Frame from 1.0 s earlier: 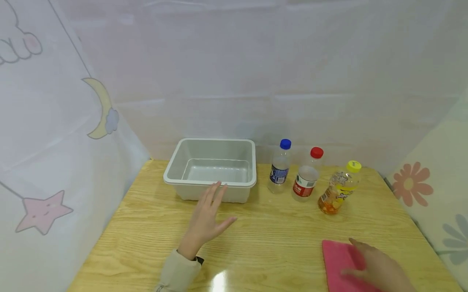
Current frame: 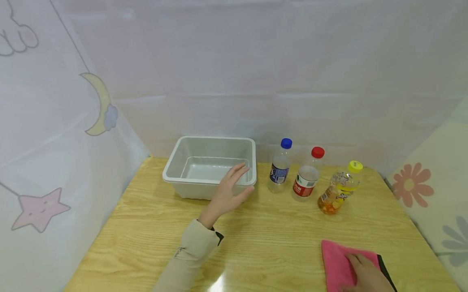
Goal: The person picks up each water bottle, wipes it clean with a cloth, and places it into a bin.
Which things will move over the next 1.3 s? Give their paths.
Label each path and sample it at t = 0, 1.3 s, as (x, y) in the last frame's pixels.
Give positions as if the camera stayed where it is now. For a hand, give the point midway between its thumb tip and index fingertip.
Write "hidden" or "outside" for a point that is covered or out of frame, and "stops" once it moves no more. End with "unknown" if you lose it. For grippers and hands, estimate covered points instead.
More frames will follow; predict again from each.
pink cloth with black edge: (350, 268) (343, 260)
left hand: (257, 178) (276, 152)
right hand: (348, 274) (344, 246)

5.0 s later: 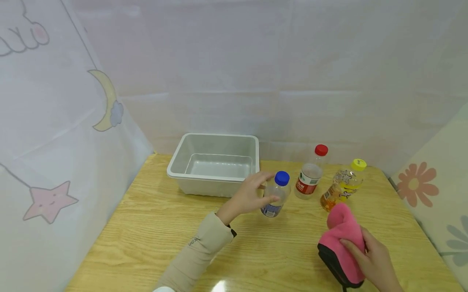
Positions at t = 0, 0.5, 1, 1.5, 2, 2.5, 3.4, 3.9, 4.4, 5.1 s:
clear plastic bottle with blue cap: (274, 200) (266, 211) (260, 216) (256, 216) stops
pink cloth with black edge: (341, 246) (336, 237) (324, 231) (312, 228) (298, 222) (282, 221) (277, 227) (275, 234) (277, 241) (281, 244)
left hand: (284, 188) (274, 200) (269, 205) (263, 206) (260, 206) stops
right hand: (350, 233) (349, 222) (338, 213) (327, 209) (307, 203) (283, 202) (274, 210) (271, 218) (270, 227) (271, 227)

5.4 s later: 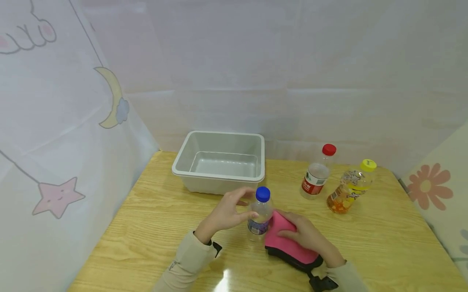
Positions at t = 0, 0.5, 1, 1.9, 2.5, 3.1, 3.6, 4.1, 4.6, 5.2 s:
pink cloth with black edge: (290, 241) (294, 231) (294, 222) (290, 220) (289, 224) (288, 225) (285, 232) (284, 239) (286, 246) (293, 243)
right hand: (281, 222) (288, 213) (292, 205) (287, 203) (284, 205) (283, 206) (281, 213) (278, 217) (277, 225) (284, 221)

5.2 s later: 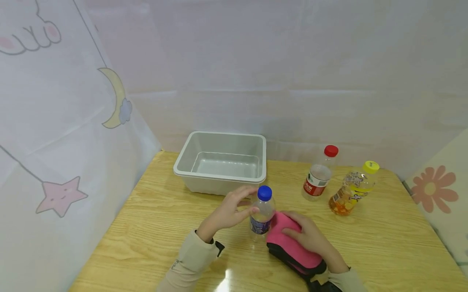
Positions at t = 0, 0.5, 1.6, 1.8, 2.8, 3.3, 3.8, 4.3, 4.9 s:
pink cloth with black edge: (294, 245) (298, 234) (294, 221) (292, 221) (289, 223) (289, 227) (288, 236) (288, 242) (288, 246)
right hand: (285, 222) (293, 214) (290, 201) (288, 202) (285, 204) (285, 206) (281, 213) (278, 221) (279, 225)

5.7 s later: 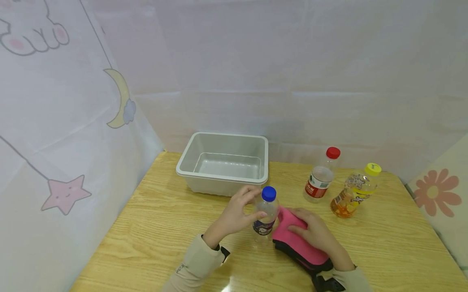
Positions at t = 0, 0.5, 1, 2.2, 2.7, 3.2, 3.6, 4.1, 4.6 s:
pink cloth with black edge: (299, 241) (301, 236) (300, 230) (289, 224) (292, 229) (289, 240) (288, 246) (291, 245) (296, 235)
right hand: (291, 220) (294, 215) (296, 208) (288, 205) (288, 209) (283, 216) (279, 223) (284, 223) (293, 213)

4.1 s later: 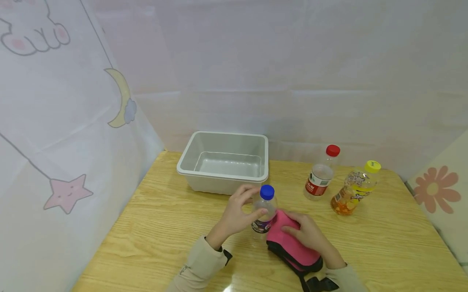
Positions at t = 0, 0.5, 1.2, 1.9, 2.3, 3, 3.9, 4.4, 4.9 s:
pink cloth with black edge: (292, 243) (297, 232) (298, 223) (294, 221) (295, 223) (289, 229) (291, 244) (297, 240) (301, 229)
right hand: (285, 220) (294, 211) (295, 202) (286, 199) (285, 200) (286, 208) (281, 221) (288, 218) (296, 208)

